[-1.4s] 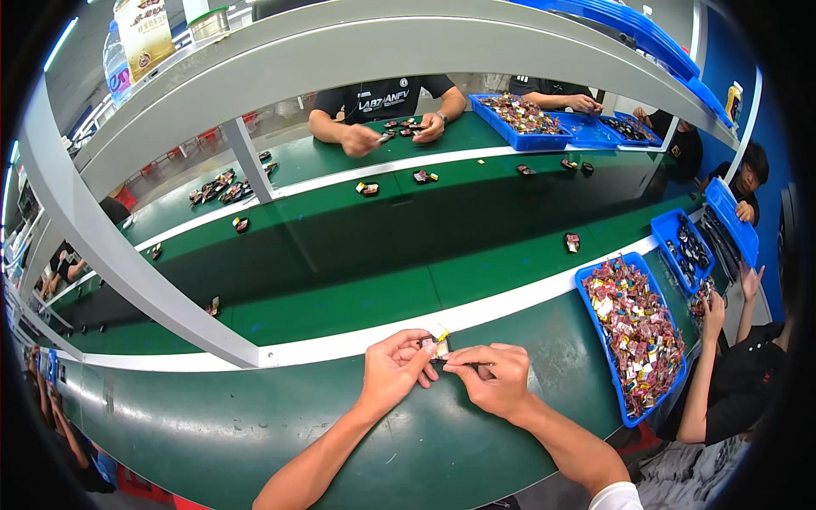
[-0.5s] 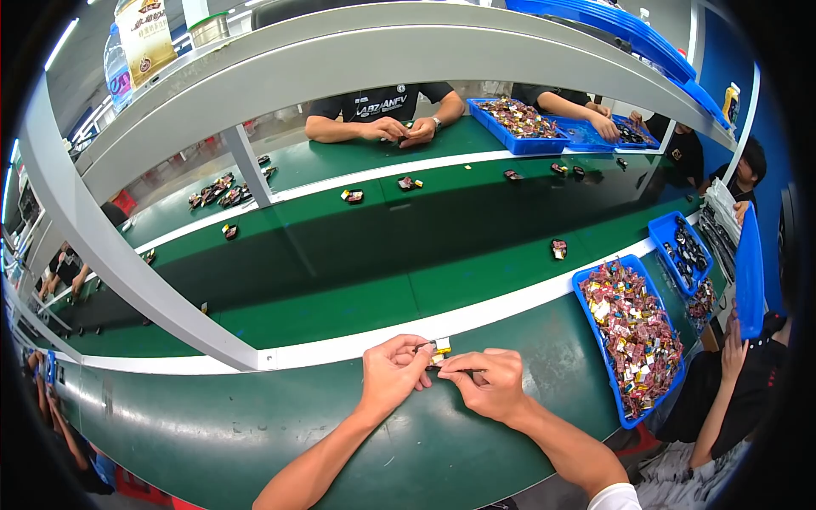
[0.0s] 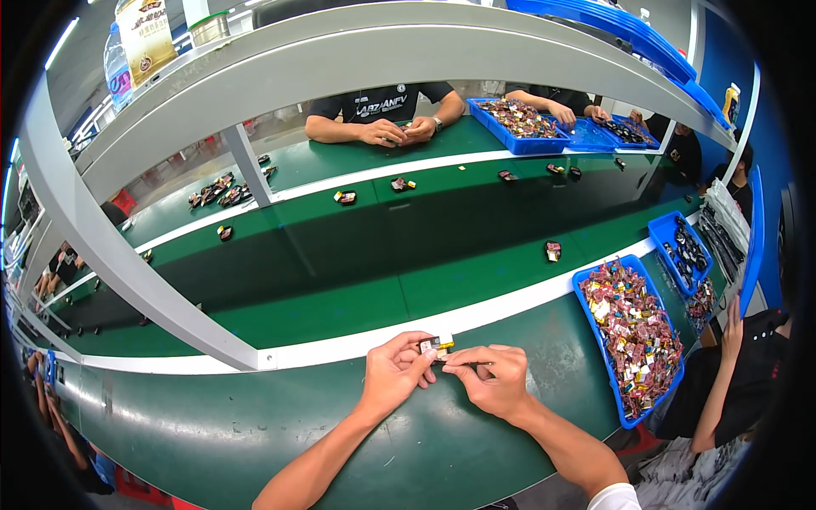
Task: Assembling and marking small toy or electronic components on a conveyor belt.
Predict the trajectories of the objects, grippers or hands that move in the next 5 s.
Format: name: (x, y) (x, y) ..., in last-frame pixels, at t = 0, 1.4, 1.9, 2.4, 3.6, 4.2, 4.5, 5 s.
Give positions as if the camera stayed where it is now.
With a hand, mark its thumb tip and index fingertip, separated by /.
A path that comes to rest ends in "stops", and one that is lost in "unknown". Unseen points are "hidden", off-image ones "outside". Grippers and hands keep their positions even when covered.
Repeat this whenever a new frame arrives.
black tweezers: (467, 363) (458, 373) (446, 374) (438, 375) (459, 363) (453, 365) (458, 359) (472, 346)
small black casing with circuit board and battery: (435, 348) (430, 350) (424, 349) (426, 346) (284, 296) stops
small black casing with circuit board and battery: (552, 251) (552, 251) (552, 251) (552, 251) (552, 251) (512, 268) (501, 288) (429, 361)
left hand: (432, 350)/(433, 341) (424, 348)/(427, 340) (418, 348)/(420, 342) (417, 345)/(417, 341) (428, 264)/(427, 257) (486, 267)/(477, 261) (445, 281)/(442, 282) (418, 345)/(417, 342)
right hand: (452, 365)/(454, 366) (447, 368)/(447, 369) (439, 371)/(439, 368) (438, 372)/(434, 371) (442, 361)/(447, 360) (440, 361)/(444, 359) (443, 360)/(449, 356) (455, 353)/(461, 347)

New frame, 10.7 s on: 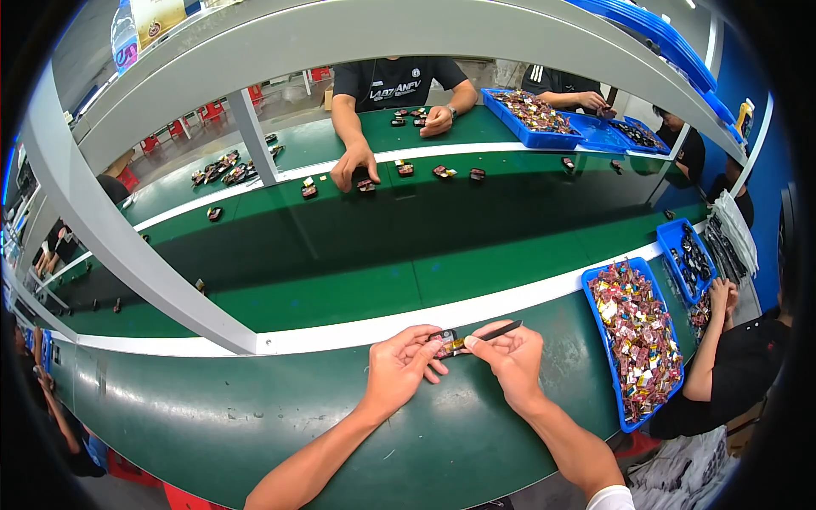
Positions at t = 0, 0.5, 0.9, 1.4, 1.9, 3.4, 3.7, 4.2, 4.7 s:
black tweezers: (487, 337) (484, 339) (494, 332) (493, 331) (490, 351) (494, 336) (519, 323) (482, 352) (477, 350)
small black casing with circuit board and battery: (445, 343) (444, 351) (448, 339) (447, 336) (444, 338) (442, 331) (434, 325) (446, 332) (446, 337)
right hand: (472, 340)/(476, 334) (466, 347)/(470, 342) (478, 337)/(480, 332) (479, 335)/(483, 328) (466, 350)/(474, 344) (478, 338)/(487, 332) (501, 322)/(500, 323) (460, 347)/(466, 344) (452, 355)/(456, 354)

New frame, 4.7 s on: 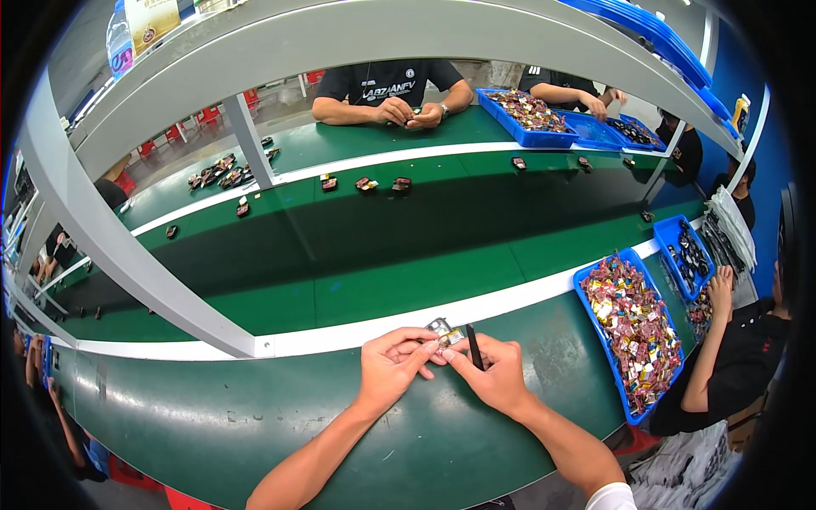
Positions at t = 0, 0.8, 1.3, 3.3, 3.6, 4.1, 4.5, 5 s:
black tweezers: (474, 348) (480, 352) (480, 355) (489, 333) (490, 330) (492, 329) (494, 331) (489, 338)
small black casing with circuit board and battery: (444, 335) (447, 337) (424, 326) (446, 339) stops
right hand: (449, 354)/(454, 352) (452, 351)/(453, 353) (467, 335)/(461, 354) (469, 339)/(474, 334) (471, 340)/(472, 336) (477, 335)/(479, 329) (472, 338)/(476, 332) (469, 343)/(473, 339)

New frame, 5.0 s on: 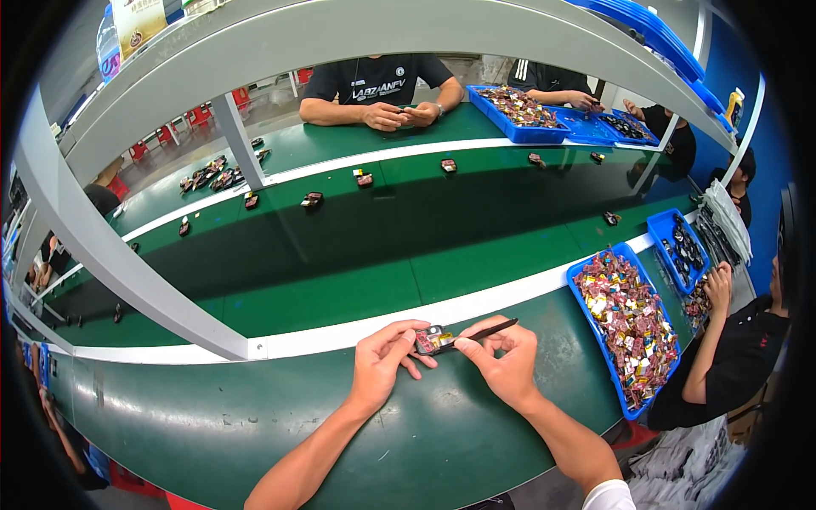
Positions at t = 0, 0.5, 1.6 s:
right hand: (461, 341)/(465, 337) (459, 343)/(462, 340) (450, 351)/(453, 349)

